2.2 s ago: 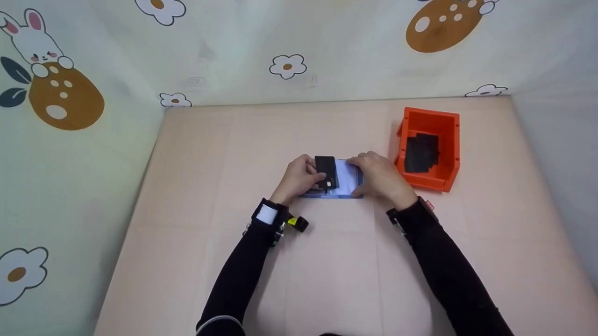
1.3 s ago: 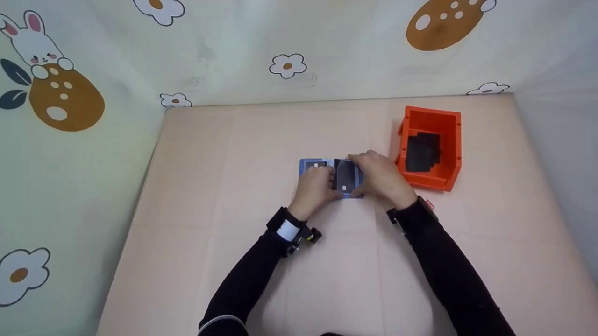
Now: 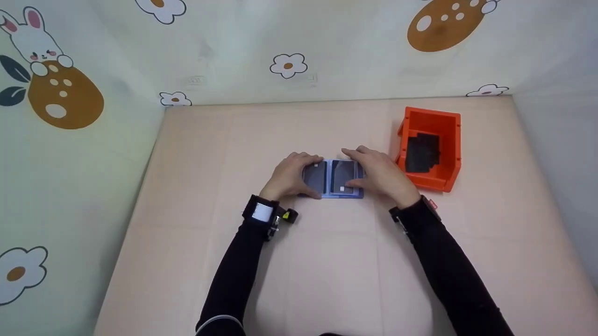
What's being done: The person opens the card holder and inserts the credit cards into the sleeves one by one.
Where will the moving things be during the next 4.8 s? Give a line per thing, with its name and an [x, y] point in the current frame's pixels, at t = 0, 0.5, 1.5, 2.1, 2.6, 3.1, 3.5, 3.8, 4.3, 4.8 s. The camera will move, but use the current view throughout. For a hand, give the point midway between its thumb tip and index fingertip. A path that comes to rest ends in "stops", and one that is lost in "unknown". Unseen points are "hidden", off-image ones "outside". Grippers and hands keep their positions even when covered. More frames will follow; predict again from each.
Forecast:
black credit card: [343, 177] [343, 177] [343, 177] [337, 179] [331, 175] hidden hidden hidden hidden hidden
right hand: [340, 172] [339, 179] [337, 176] [340, 166] [337, 154] [321, 176] [419, 125] [412, 155] [422, 147] [417, 137]

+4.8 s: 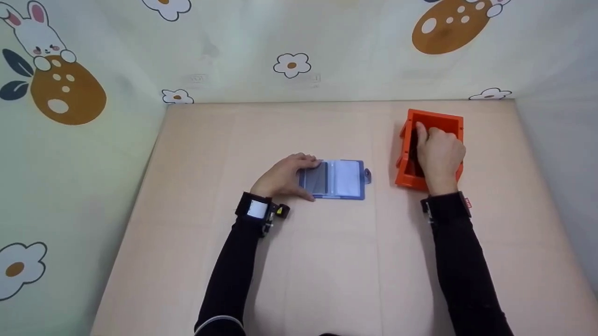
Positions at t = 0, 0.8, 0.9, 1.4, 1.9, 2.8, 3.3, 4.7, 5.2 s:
black credit card: hidden [439, 147] [443, 145] [438, 138] [442, 135] [412, 127] [355, 147] [333, 179] [333, 178]
right hand: [419, 140] [439, 121] [438, 121] [443, 120] [439, 114] [409, 120] [356, 145] [332, 181] [333, 175]

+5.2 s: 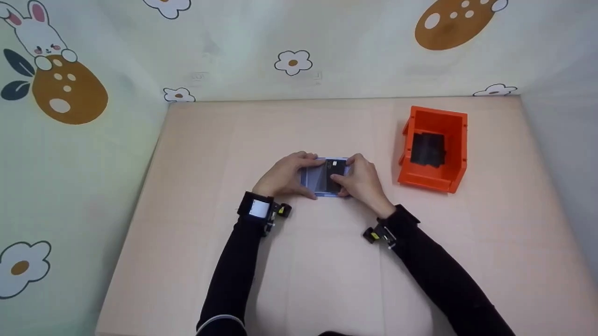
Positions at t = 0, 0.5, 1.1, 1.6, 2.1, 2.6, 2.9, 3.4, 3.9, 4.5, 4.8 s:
black credit card: [335, 176] [326, 175] stops
black credit card: hidden hidden hidden hidden hidden hidden hidden [424, 133] [440, 124] [432, 124] [414, 125]
left hand: [318, 182] [318, 183] [317, 183] [317, 183] [317, 183] [316, 183] [317, 183] [316, 183] [316, 184] [317, 183] [324, 163]
right hand: [335, 173] [329, 173] [325, 177] [323, 176] [420, 126] [414, 158] [416, 144] [424, 129] [438, 111] [437, 115] [418, 122]

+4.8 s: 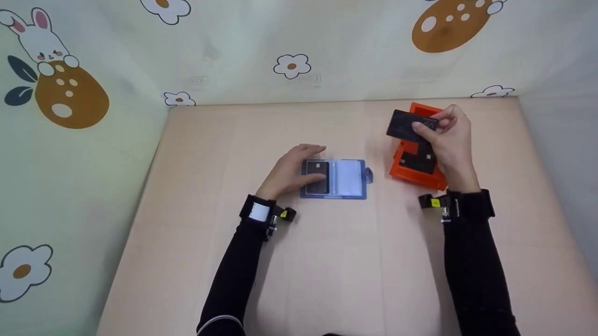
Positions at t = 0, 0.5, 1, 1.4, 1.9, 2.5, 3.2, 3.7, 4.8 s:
black credit card: [412, 127] [339, 152] [325, 159] [324, 166] [327, 171] [341, 177] [348, 178] [349, 178] [340, 179]
left hand: [323, 165] [326, 156] [315, 157] [313, 165] [316, 170] [330, 172] [339, 178] [337, 185] [320, 180]
right hand: [416, 123] [346, 158] [347, 179] [350, 181] [350, 181] [351, 181] [349, 180] [350, 180] [341, 164]

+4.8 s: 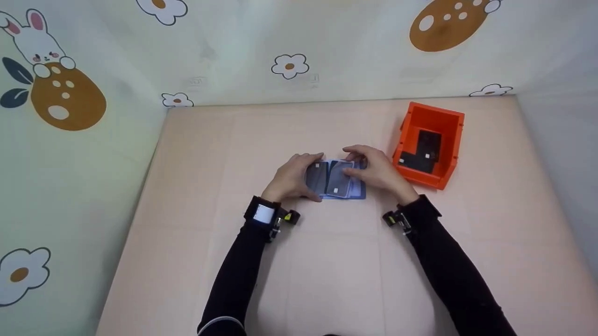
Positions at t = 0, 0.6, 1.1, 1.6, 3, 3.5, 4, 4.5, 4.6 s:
black credit card: [416, 162] [416, 162] [416, 162] [416, 162] [438, 129] [425, 122] [414, 121] [406, 125] [403, 126]
right hand: [340, 164] [342, 156] [322, 176] unknown

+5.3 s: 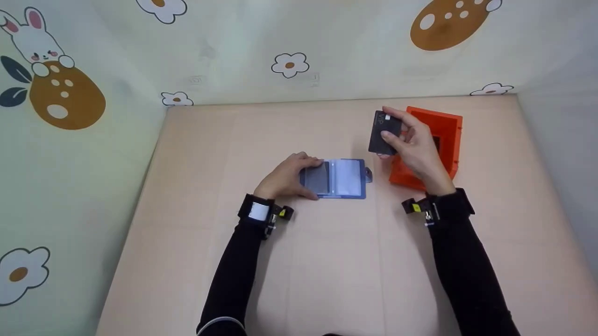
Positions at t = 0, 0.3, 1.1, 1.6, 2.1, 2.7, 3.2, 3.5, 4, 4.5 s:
black credit card: [385, 133] [373, 139] [345, 161] [340, 168] [341, 168] [340, 172] [336, 176] [333, 177] [328, 177] [325, 178]
right hand: [379, 124] [366, 131] [337, 155] [334, 163] [335, 163] [334, 167] [329, 174] stops

